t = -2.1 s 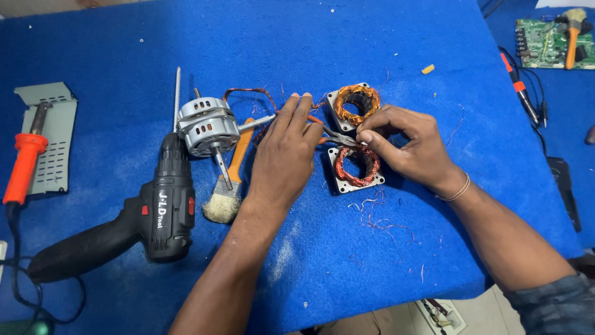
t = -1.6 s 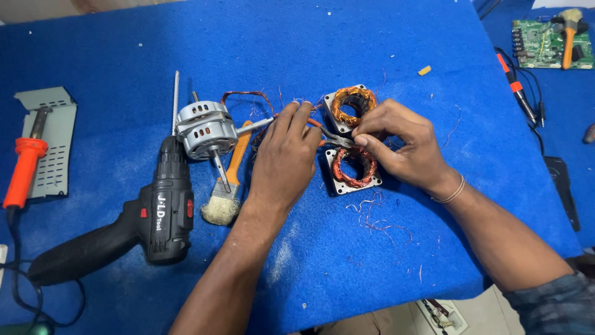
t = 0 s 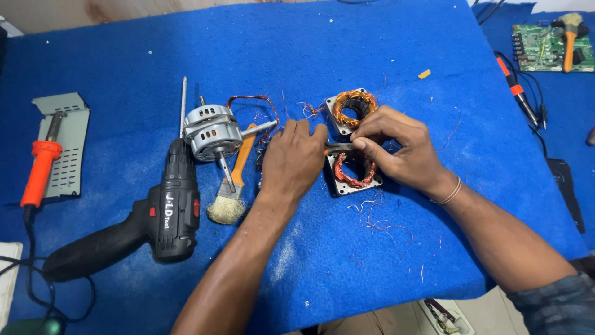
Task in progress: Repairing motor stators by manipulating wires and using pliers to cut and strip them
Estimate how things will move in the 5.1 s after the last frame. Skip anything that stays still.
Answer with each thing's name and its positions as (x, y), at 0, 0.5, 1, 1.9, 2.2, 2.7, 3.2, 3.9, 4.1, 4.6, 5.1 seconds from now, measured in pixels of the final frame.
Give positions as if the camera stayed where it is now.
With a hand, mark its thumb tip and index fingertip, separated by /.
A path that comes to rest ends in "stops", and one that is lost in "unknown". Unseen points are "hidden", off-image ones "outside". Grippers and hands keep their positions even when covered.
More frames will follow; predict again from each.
orange-handled cutting pliers: (334, 146) (327, 142) (316, 135) (319, 132) (321, 140) (319, 149) hidden hidden hidden hidden hidden
thin wire strand: hidden hidden hidden hidden (407, 100) (375, 124) (356, 141) (357, 139) (358, 139) (353, 136) (361, 130)
left hand: (321, 136)/(316, 142) (325, 137)/(311, 146) (321, 126)/(306, 143) (317, 126)/(306, 136) (310, 138)/(305, 129) (319, 164)/(329, 121) (350, 146)/(352, 139) (350, 145)/(349, 140) (349, 143)/(348, 142) (340, 140)/(342, 140) (338, 137)/(339, 134)
right hand: (353, 139)/(351, 139) (368, 123)/(367, 124) (399, 90)/(408, 77) (386, 127)/(386, 126) (421, 92)/(417, 98) (387, 117)/(379, 125) (363, 137)/(360, 144) (363, 128)/(372, 159) (364, 129)/(375, 157) (367, 131)/(368, 141) (372, 125)/(374, 134)

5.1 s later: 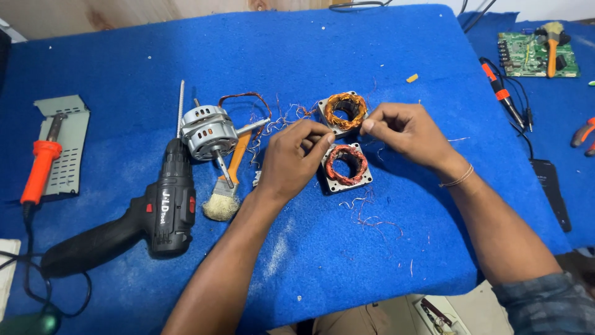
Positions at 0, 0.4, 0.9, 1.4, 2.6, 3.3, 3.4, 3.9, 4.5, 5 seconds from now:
orange-handled cutting pliers: hidden (313, 144) (312, 149) (310, 127) (332, 158) (359, 186) (362, 188) (360, 187) (348, 183) (351, 188)
stator with red copper windings: (346, 167) (346, 167) (347, 166) (355, 159) (382, 141) (388, 138) (387, 137) (384, 141) (382, 146) (384, 148)
left hand: (332, 136)/(333, 134) (320, 147)/(306, 132) (316, 158)/(300, 144) (314, 129)/(317, 127) (333, 151)/(351, 164) (365, 180)/(379, 193) (366, 183)/(379, 196) (365, 181)/(377, 195) (358, 178)/(363, 196) (357, 190)/(359, 208)
right hand: (364, 125)/(366, 134) (376, 121)/(385, 124) (347, 156)/(356, 149) (357, 157)/(366, 135) (372, 119)/(365, 114) (387, 114)/(371, 111) (387, 115)/(371, 112) (377, 117)/(367, 114) (369, 127)/(368, 118) (362, 136)/(361, 126)

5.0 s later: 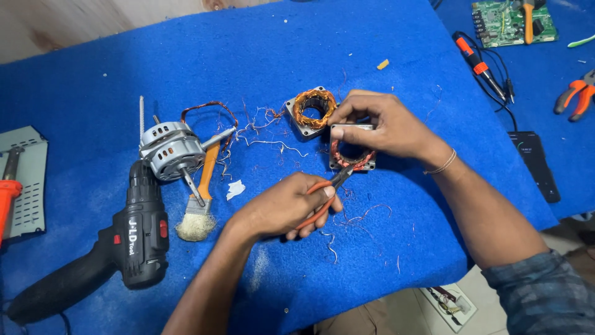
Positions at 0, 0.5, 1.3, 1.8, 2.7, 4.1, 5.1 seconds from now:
orange-handled cutting pliers: (327, 190) (318, 185) (314, 176) (325, 184) (334, 188) (332, 201) (336, 177)
stator with red copper windings: (353, 147) (355, 146) (361, 153) (360, 142) (352, 136) (347, 144) (352, 130)
left hand: (333, 192)/(339, 209) (321, 183)/(331, 198) (319, 175)/(332, 181) (328, 182)/(345, 189) (337, 187)/(350, 194) (344, 186)/(352, 200) (354, 172)/(344, 195)
right hand: (332, 135)/(330, 124) (335, 129)/(333, 121) (351, 153)/(340, 130) (347, 126)/(343, 119) (342, 132)/(342, 109) (327, 159)/(329, 134) (344, 117)/(348, 99)

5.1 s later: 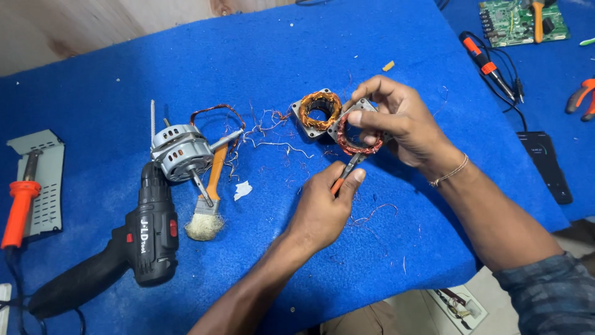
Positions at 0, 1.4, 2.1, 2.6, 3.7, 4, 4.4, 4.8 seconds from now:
orange-handled cutting pliers: (342, 178) (347, 200) (340, 205) (343, 205) (347, 199) (350, 197) (348, 196) (345, 199)
stator with red copper windings: (358, 130) (360, 144) (355, 146) (355, 150) (355, 141) (358, 139) (356, 141) (353, 144)
left hand: (360, 172)/(350, 195) (358, 192)/(369, 191) (361, 184)/(363, 195) (357, 185)/(366, 194) (351, 191)/(367, 192) (356, 186)/(367, 197) (355, 188)/(367, 194) (354, 190)/(361, 198)
right hand: (350, 118)/(353, 100) (338, 161)/(337, 139) (334, 161)/(334, 139) (333, 166)/(332, 146) (338, 150)/(338, 124) (339, 147)/(341, 123) (335, 152)/(339, 126) (334, 157)/(332, 137)

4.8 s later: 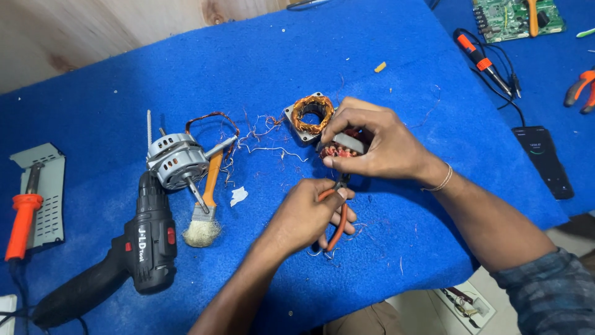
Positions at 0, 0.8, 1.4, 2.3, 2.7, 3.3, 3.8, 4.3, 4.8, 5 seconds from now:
orange-handled cutting pliers: (338, 201) (336, 201) (333, 200) (330, 185) (329, 180) (327, 183) (323, 186) (323, 185) (320, 188) (320, 190)
stator with red copper windings: (343, 147) (343, 146) (343, 146) (351, 133) (349, 131) (347, 137) (345, 148) (346, 150) (343, 153) (340, 153)
left hand: (347, 192)/(355, 200) (345, 194)/(353, 205) (344, 194)/(351, 201) (339, 182)/(349, 181) (341, 179)/(349, 175) (334, 185)/(342, 187) (336, 198)/(343, 193) (344, 183)/(345, 187) (339, 185)/(343, 188) (343, 183)/(345, 180)
right hand: (324, 161)/(321, 140) (324, 161)/(320, 142) (323, 160)/(321, 140) (344, 125)/(349, 102) (344, 121)/(349, 100) (325, 148)/(330, 124) (321, 162)/(325, 141) (322, 161)/(328, 143) (322, 167)/(326, 152) (319, 166)/(324, 150)

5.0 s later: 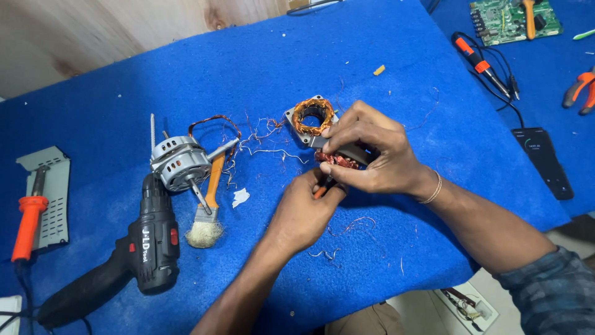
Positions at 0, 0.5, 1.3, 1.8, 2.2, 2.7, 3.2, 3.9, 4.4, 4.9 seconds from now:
orange-handled cutting pliers: (322, 190) (327, 189) (326, 187) (325, 186) (325, 188) (326, 188) (312, 172) (326, 175) (323, 171) (324, 180)
stator with red copper windings: (341, 154) (346, 153) (344, 151) (339, 148) (337, 147) (337, 147) (313, 130) (331, 130) (332, 139) (331, 143)
left hand: (345, 183)/(346, 181) (347, 183)/(346, 180) (348, 182)/(348, 181) (344, 186)/(345, 183) (348, 185)/(347, 178) (348, 185)/(346, 177) (333, 167)/(333, 172) (335, 179)/(344, 165) (336, 163)/(344, 164) (352, 180)/(345, 174)
right hand: (321, 166)/(325, 151) (323, 166)/(327, 148) (320, 163)/(320, 139) (316, 160)/(315, 130) (317, 163)/(317, 130) (320, 166)/(318, 128) (315, 166)/(313, 107) (328, 147)/(330, 131) (327, 154)/(338, 145) (326, 159)/(340, 149)

